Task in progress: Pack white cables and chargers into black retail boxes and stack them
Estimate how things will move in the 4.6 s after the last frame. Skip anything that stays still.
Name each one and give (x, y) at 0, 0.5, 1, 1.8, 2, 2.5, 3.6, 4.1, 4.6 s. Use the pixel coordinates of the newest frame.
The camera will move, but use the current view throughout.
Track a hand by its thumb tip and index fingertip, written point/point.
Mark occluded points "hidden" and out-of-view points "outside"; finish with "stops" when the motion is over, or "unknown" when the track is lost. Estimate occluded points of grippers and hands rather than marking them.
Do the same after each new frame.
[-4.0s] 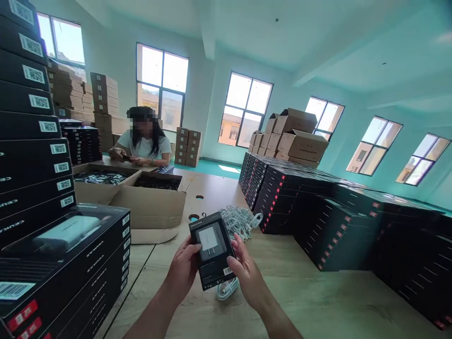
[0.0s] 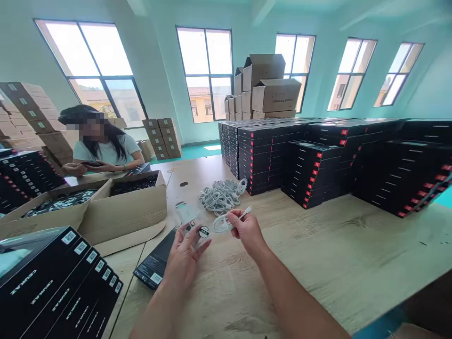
coiled white cable: (225, 223) (207, 238) (210, 244) (203, 248) (209, 248) (212, 250) (215, 255) (206, 260) (209, 259)
clear plastic tray with white charger: (191, 222) (197, 225) (203, 230) (194, 237) (200, 236) (203, 237) (208, 241) (201, 242) (203, 244)
left hand: (197, 227)/(192, 221) (202, 231)/(197, 225) (208, 234)/(203, 231) (198, 237)/(196, 220) (207, 238)/(202, 221) (211, 241)/(206, 224) (216, 247)/(211, 228) (204, 247)/(203, 229) (203, 249)/(203, 228)
right hand: (226, 214)/(226, 217) (213, 233)/(206, 224) (210, 234)/(209, 231) (216, 231)/(216, 227) (214, 228)/(220, 232) (214, 227)/(217, 218) (214, 226)/(213, 222) (214, 239)/(205, 223) (220, 249)/(206, 222)

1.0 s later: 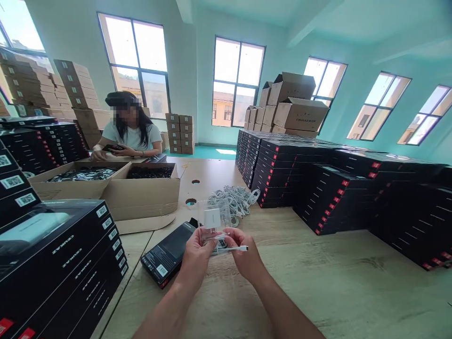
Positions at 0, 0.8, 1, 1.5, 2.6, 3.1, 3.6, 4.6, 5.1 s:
coiled white cable: (220, 246) (213, 248) (219, 249) (221, 252) (224, 259) (213, 261) (216, 261) (219, 267) (227, 267)
clear plastic tray with white charger: (215, 231) (206, 235) (212, 235) (215, 237) (219, 243) (211, 242) (212, 244) (217, 246) (228, 248)
left hand: (221, 236)/(214, 231) (211, 237)/(210, 219) (219, 240)/(215, 221) (222, 243)/(218, 225) (227, 251)/(224, 230) (215, 248)/(215, 229) (215, 250)/(216, 228) (213, 255)/(219, 230) (221, 236)/(218, 223)
right hand: (222, 236)/(219, 232) (229, 234)/(228, 230) (228, 231)/(231, 236) (229, 230)/(230, 221) (227, 229)/(224, 224) (222, 241)/(216, 224) (227, 254)/(218, 223) (245, 223)/(239, 210) (245, 229)/(240, 219)

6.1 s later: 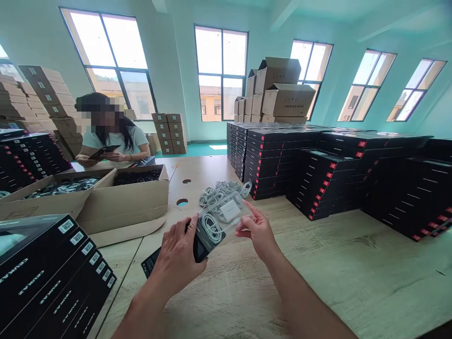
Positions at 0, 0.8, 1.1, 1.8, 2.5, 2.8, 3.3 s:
black retail box with window: (182, 252) (203, 252) (207, 250) (214, 244) stops
coiled white cable: (211, 228) (216, 246) (227, 239) hidden hidden hidden hidden
clear plastic tray with white charger: (222, 217) (230, 235) (217, 229) (216, 243) stops
left hand: (202, 252)/(198, 214) (211, 267)/(211, 218) unknown
right hand: (240, 216)/(242, 201) (232, 246)/(225, 232) (232, 216)/(224, 213) (237, 213)/(237, 212) (230, 230)/(230, 226) (230, 228)/(223, 227) (231, 234)/(223, 230)

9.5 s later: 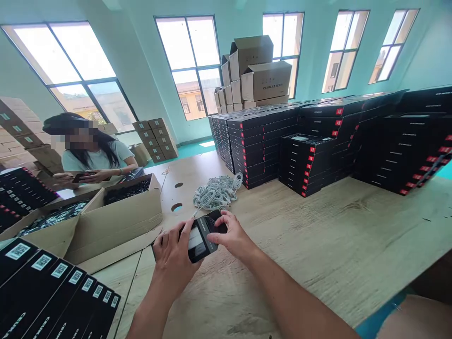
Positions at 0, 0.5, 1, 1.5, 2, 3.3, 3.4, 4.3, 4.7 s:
black retail box with window: (194, 240) (164, 251) (154, 270) stops
clear plastic tray with white charger: (196, 239) (225, 239) (212, 290) (207, 296) stops
coiled white cable: hidden hidden (217, 212) (219, 214) (213, 227) (203, 238) (202, 240) (200, 234) (198, 235)
left hand: (195, 249)/(191, 220) (182, 242)/(163, 225) (217, 270)/(216, 244) (201, 242)/(208, 240) (196, 242)/(200, 248) (191, 239)/(196, 254) (192, 238)/(196, 253) (193, 237)/(200, 253) (202, 241)/(197, 250)
right hand: (208, 237)/(215, 228) (234, 212)/(232, 214) (225, 203)/(224, 205) (218, 191)/(217, 192) (213, 234)/(210, 228) (213, 238)/(215, 250) (213, 234)/(212, 245) (227, 211)/(229, 209) (214, 222)/(214, 226)

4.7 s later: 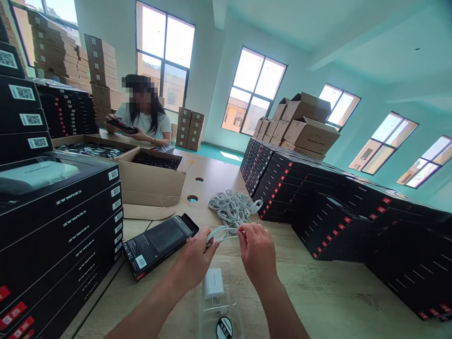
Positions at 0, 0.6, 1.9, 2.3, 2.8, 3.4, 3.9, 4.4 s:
clear plastic tray with white charger: (218, 300) (218, 300) (221, 298) (229, 262) (219, 232) (219, 235) (215, 245) (213, 245)
coiled white cable: (219, 234) (224, 237) (263, 245) (257, 238) (222, 248) (222, 254) (218, 257) (218, 258)
left hand: (220, 242)/(212, 248) (227, 248)/(221, 251) (208, 309)/(185, 295) (216, 266)/(214, 261) (220, 237)/(216, 227) (228, 239)/(220, 232) (220, 242)/(220, 231) (217, 237)/(213, 224)
right hand: (239, 231)/(236, 234) (228, 235)/(229, 242) (274, 222)/(271, 236) (263, 228)/(262, 223) (227, 240)/(231, 218) (225, 241)/(226, 226) (222, 253)/(216, 241) (233, 237)/(230, 228)

